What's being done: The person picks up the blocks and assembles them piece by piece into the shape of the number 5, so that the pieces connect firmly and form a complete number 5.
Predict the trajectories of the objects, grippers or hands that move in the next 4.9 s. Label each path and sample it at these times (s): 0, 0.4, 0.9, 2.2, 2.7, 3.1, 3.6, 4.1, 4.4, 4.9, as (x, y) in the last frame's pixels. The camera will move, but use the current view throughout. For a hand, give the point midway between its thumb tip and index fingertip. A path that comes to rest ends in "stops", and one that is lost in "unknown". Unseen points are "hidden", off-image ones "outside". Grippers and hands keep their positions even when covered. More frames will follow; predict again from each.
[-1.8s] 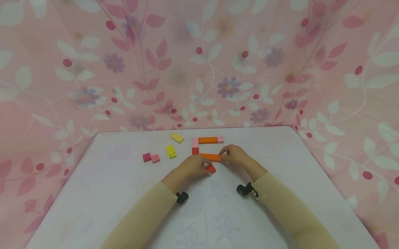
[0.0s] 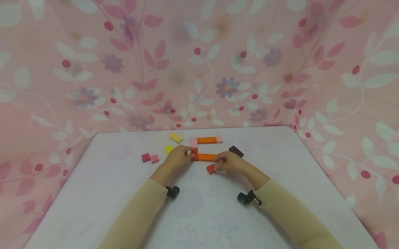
small red square block: (211, 169) (211, 169) (211, 169) (217, 165) (224, 158) stops
right hand: (213, 167) (210, 168) (210, 170) (217, 166) (224, 160) stops

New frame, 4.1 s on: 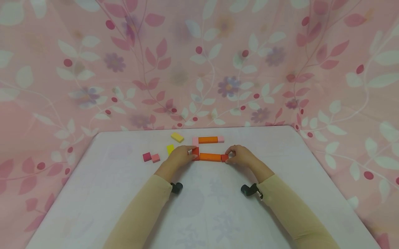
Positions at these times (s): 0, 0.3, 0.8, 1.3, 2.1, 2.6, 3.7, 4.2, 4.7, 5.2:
dark brown block: (237, 151) (237, 151) (237, 151) (237, 151) (237, 151) (236, 151) (237, 152) (238, 157) (237, 160) (235, 166)
bright yellow patterned block: (170, 149) (170, 149) (170, 149) (170, 149) (171, 149) (171, 150) (172, 151) (175, 157) (180, 164) (188, 170)
left hand: (195, 152) (195, 152) (195, 152) (195, 153) (178, 150) (171, 150) (171, 153) (174, 159) (180, 167) (189, 172)
right hand: (225, 159) (224, 159) (225, 159) (227, 155) (232, 150) (233, 150) (235, 153) (236, 158) (235, 161) (233, 168)

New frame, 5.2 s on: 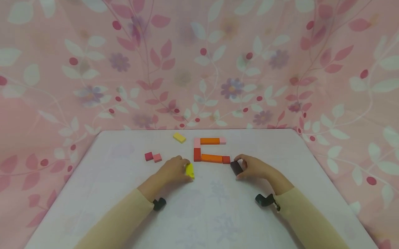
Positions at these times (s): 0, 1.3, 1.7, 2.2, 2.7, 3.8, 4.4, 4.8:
bright yellow patterned block: (190, 171) (198, 173) (199, 172) (202, 171) stops
left hand: (190, 173) (197, 174) (197, 174) (200, 172) (201, 172) (180, 139) (177, 138) (176, 138)

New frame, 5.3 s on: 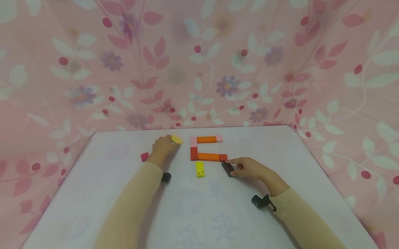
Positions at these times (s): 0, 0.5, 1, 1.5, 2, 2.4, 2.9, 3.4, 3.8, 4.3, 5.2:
bright yellow patterned block: (200, 169) (200, 169) (200, 169) (200, 169) (200, 169) (200, 169) (200, 169) (200, 169) (200, 169) (200, 169) (208, 175)
pale yellow block: (176, 140) (175, 146) (177, 153) (179, 158) (182, 163) (184, 166) (186, 169) (186, 170) (186, 170) (186, 170) (192, 177)
left hand: (173, 143) (172, 149) (174, 156) (176, 161) (179, 165) (182, 169) (183, 171) (185, 172) (185, 172) (185, 172) (190, 180)
right hand: (228, 170) (228, 170) (227, 170) (227, 170) (227, 170) (228, 168) (222, 168) (211, 168) (201, 170) (198, 171) (206, 178)

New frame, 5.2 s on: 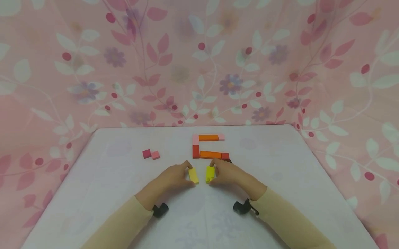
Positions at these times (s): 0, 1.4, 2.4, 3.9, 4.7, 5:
bright yellow patterned block: (210, 174) (231, 184) (233, 184) (230, 184) stops
pale yellow block: (194, 176) (205, 184) (205, 186) (213, 192) stops
left hand: (192, 179) (203, 188) (200, 185) (207, 195) stops
right hand: (208, 177) (229, 187) stops

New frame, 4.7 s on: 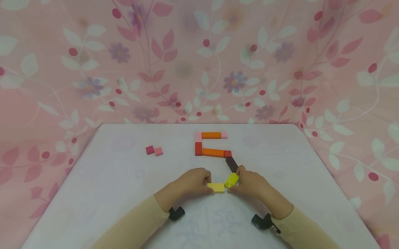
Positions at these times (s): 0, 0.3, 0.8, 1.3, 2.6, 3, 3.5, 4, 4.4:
left hand: (210, 190) (210, 190) (210, 191) (210, 191) (209, 191) (209, 190) (209, 190) (200, 181) (192, 175)
right hand: (232, 185) (232, 185) (232, 185) (232, 185) (233, 185) (233, 185) (231, 181) (225, 182) (222, 187)

